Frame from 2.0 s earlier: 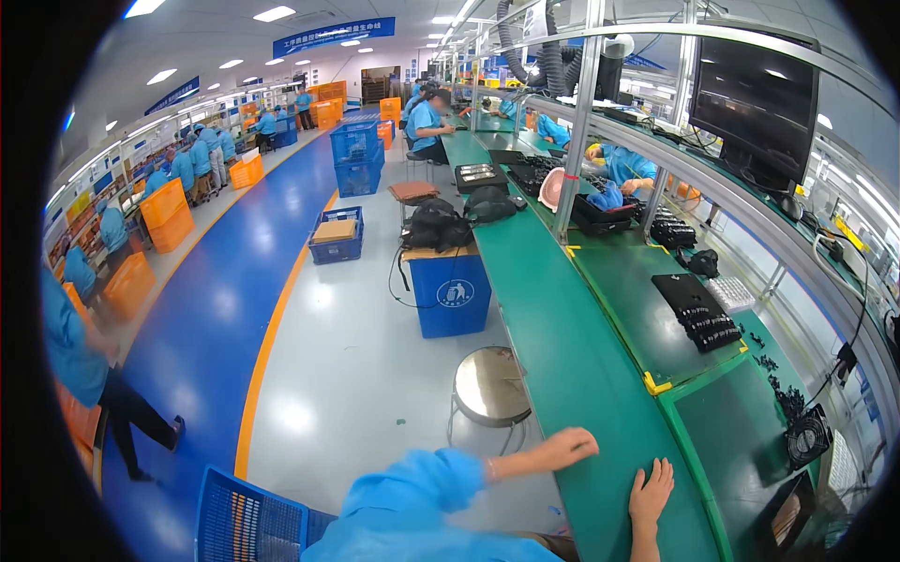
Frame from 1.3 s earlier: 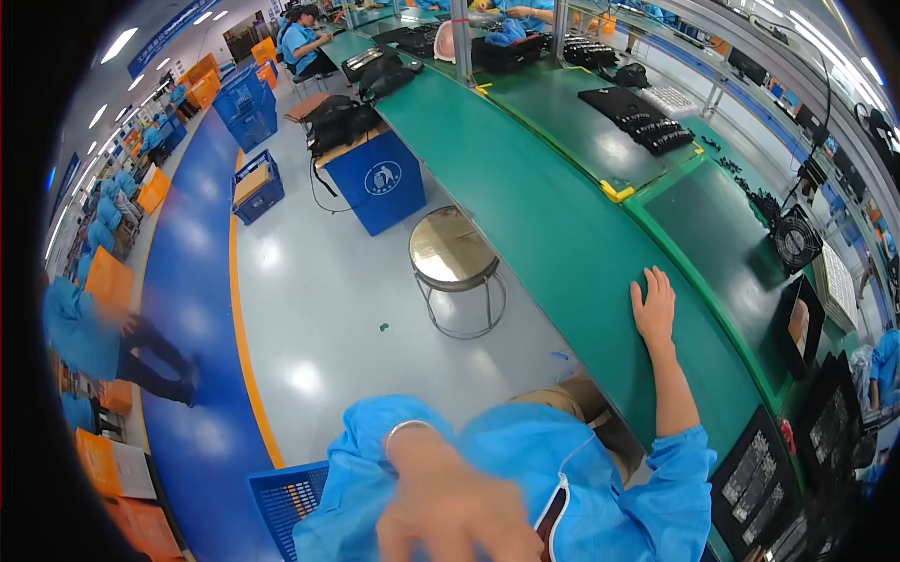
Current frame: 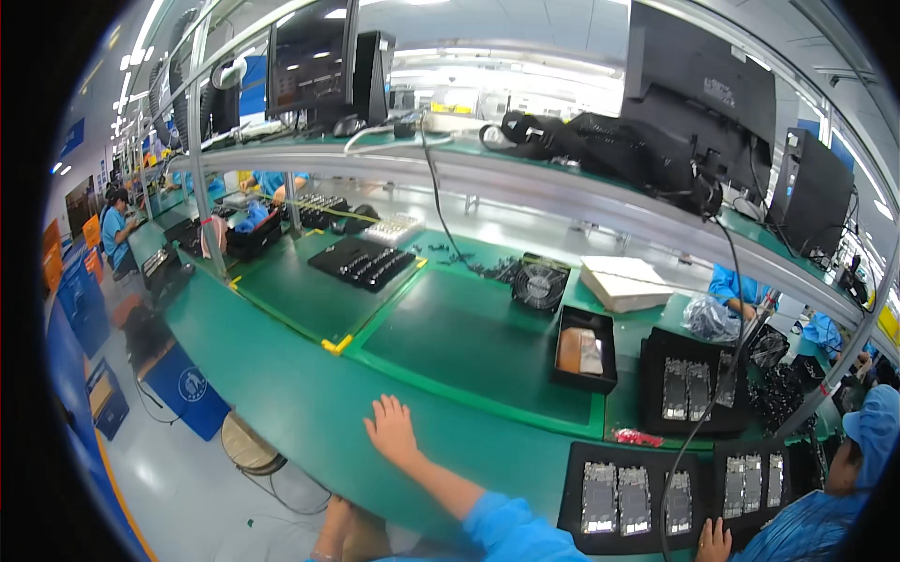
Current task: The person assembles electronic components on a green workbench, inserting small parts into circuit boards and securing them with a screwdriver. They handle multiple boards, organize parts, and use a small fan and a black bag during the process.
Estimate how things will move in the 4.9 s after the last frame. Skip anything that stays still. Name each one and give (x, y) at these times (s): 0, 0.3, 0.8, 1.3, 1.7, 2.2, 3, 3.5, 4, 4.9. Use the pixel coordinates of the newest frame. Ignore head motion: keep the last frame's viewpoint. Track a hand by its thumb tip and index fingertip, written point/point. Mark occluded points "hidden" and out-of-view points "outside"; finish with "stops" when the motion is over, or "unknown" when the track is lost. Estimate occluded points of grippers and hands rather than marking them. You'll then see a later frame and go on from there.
left hand: (346, 493)/(350, 489) (343, 491)/(346, 490) (272, 534)/(282, 533) (299, 559)/(309, 561) outside (297, 561)/outside (296, 556)/(304, 561) (293, 551)/(301, 556) (303, 557)/(308, 561) outside
right hand: (367, 421)/(378, 402) (366, 420)/(373, 401) outside outside outside outside outside (317, 546)/(325, 549) (312, 545)/(322, 549) (316, 560)/(315, 560)

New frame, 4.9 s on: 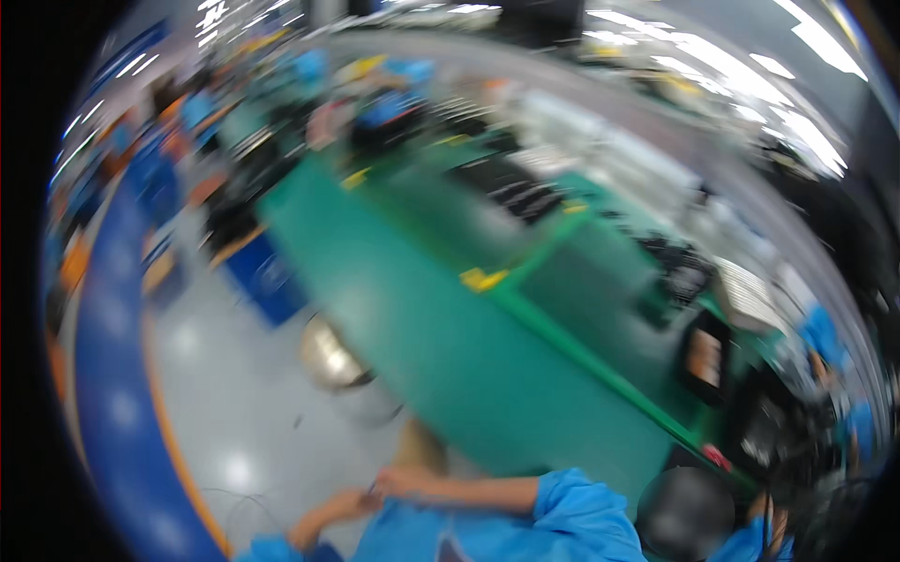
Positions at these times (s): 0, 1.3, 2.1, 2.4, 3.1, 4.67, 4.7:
black waist bag: hidden (819, 218) (873, 176) hidden (417, 249) (180, 229) (175, 231)
left hand: (379, 506)/(380, 504) (428, 445)/(433, 436) (409, 438)/(414, 431) (414, 473)/(417, 462) (439, 463)/(433, 449) (189, 326)/(193, 325) (188, 321)/(192, 319)
right hand: (383, 492)/(380, 489) (837, 257)/(850, 228) unknown

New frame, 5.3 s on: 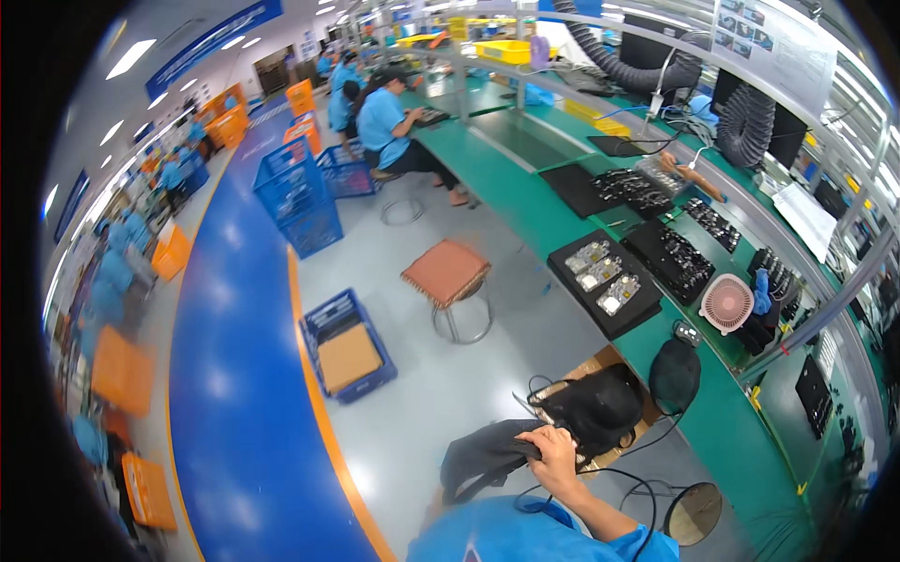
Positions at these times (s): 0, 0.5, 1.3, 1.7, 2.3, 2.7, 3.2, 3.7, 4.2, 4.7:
black waist bag: (492, 452) (490, 255) (534, 203) stops
stool with brown cushion: (446, 271) (446, 271) (446, 271) (446, 271) (460, 268) (475, 299) (495, 254) hidden hidden hidden
left hand: outside (385, 383)/(385, 382) (454, 327)/(456, 327) (462, 324)/(463, 325) (476, 331)/(477, 331) (481, 360)/(481, 361) (485, 301)/(487, 306) (488, 261)/(484, 268) (469, 266)/(470, 269) (462, 250)/(465, 253)
right hand: (530, 451)/(521, 438) (515, 264)/(516, 252) (535, 206)/(537, 197) (481, 293)/(482, 282) (500, 348)/(501, 346) (530, 359)/(529, 362) (551, 339)/(548, 340) (552, 307)/(549, 308) (558, 274)/(556, 274) (550, 268)/(548, 268)

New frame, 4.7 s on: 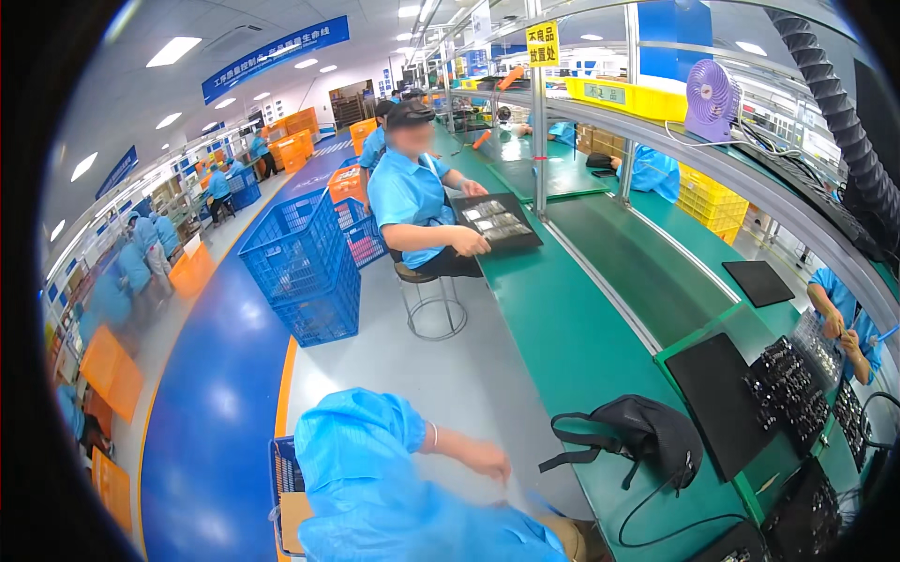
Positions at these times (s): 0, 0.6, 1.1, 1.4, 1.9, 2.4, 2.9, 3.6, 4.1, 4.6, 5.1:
black foam tray with three circuit boards: (731, 549) (731, 549) (731, 549) (731, 549) (731, 549) outside outside outside outside outside outside
left hand: (497, 484)/(502, 483) (617, 561)/(620, 560) (614, 561)/(616, 561) (621, 553)/(624, 554) outside/(601, 553) (629, 560)/(620, 552) outside/(682, 558) (636, 547)/(667, 505) (631, 542)/(663, 504) outside outside
right hand: (636, 517)/(632, 513) (633, 537)/(630, 533) (633, 556)/(630, 551) (633, 555)/(635, 549) outside unknown

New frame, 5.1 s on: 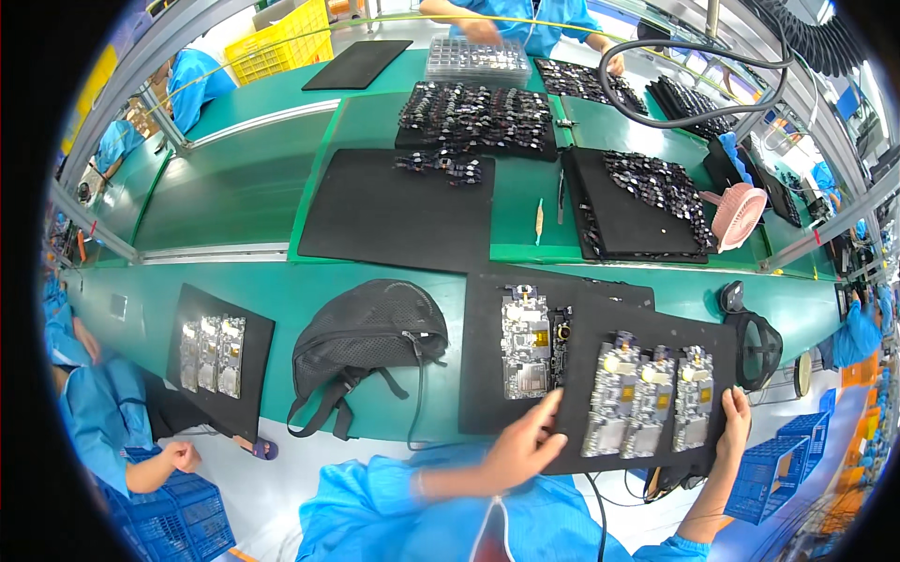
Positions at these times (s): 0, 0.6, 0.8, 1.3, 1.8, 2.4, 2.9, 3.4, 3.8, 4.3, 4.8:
black waist bag: (368, 332) (368, 332) (368, 332) (368, 332) (368, 332) (322, 337) (364, 329) stops
black foam tray with three circuit boards: (648, 395) (580, 357) (645, 373) (653, 389) (575, 349) (577, 361) (577, 361) (561, 347) (627, 349) (643, 328) (645, 346)
left hand: (560, 439)/(553, 385) (499, 400)/(483, 360) (566, 429)/(556, 379) (562, 436)/(558, 387) (383, 486)/(361, 487) (374, 351)/(371, 348) (445, 445)/(414, 411) (476, 405)/(448, 362) (562, 415)/(529, 370) (590, 413)/(576, 366) (235, 410)/(220, 408)
right hand: (726, 393)/(724, 383) (665, 356)/(667, 347) (717, 369)/(717, 360) (724, 386)/(723, 377) (657, 348)/(676, 319) (777, 491)/(803, 451) (691, 393)/(692, 371) (643, 365)/(643, 356) (691, 357)/(690, 351) (708, 342)/(705, 339) (649, 344)/(652, 314)

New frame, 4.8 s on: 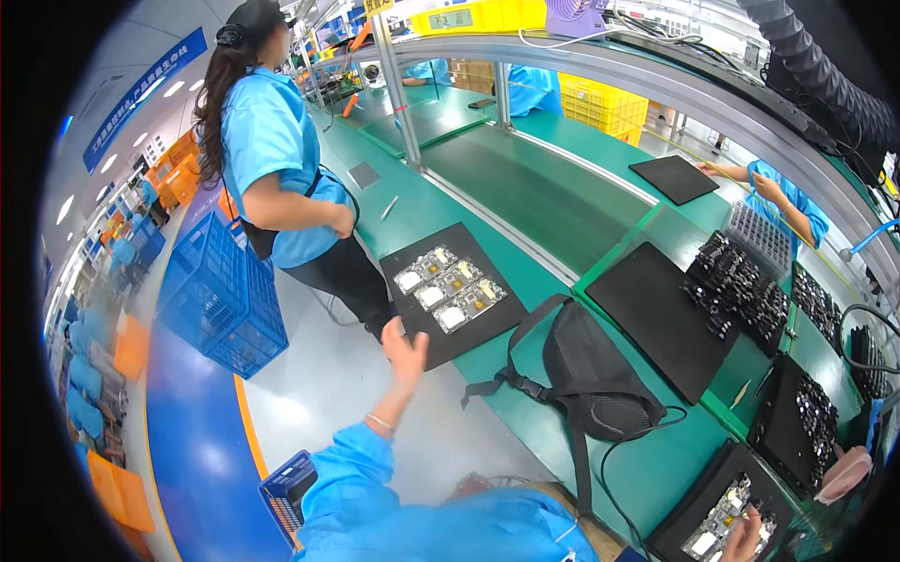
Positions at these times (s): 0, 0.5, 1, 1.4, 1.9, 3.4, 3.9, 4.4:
black foam tray with three circuit boards: (450, 291) (462, 288) (461, 241) (620, 401) (635, 465) (632, 443) stops
metal tweezers: (763, 386) (763, 386) (763, 386) (763, 386) (763, 386) (764, 363) (717, 402) (691, 401)
small black flex-cable component: hidden hidden hidden hidden hidden (705, 316) (686, 363) (681, 385)
left hand: (423, 335)/(411, 322) (425, 297)/(439, 300) (396, 271)/(425, 273) (548, 456)/(557, 459) (563, 519)/(580, 502) (705, 349)/(711, 334) (687, 349)/(686, 356) (682, 371)/(680, 369)
right hand: (736, 526)/(751, 508) (660, 403)/(684, 391) (557, 358)/(595, 344) (693, 463)/(684, 448) (682, 512)/(685, 503) (756, 382)/(761, 378) (716, 415)/(718, 407) (693, 414)/(692, 408)

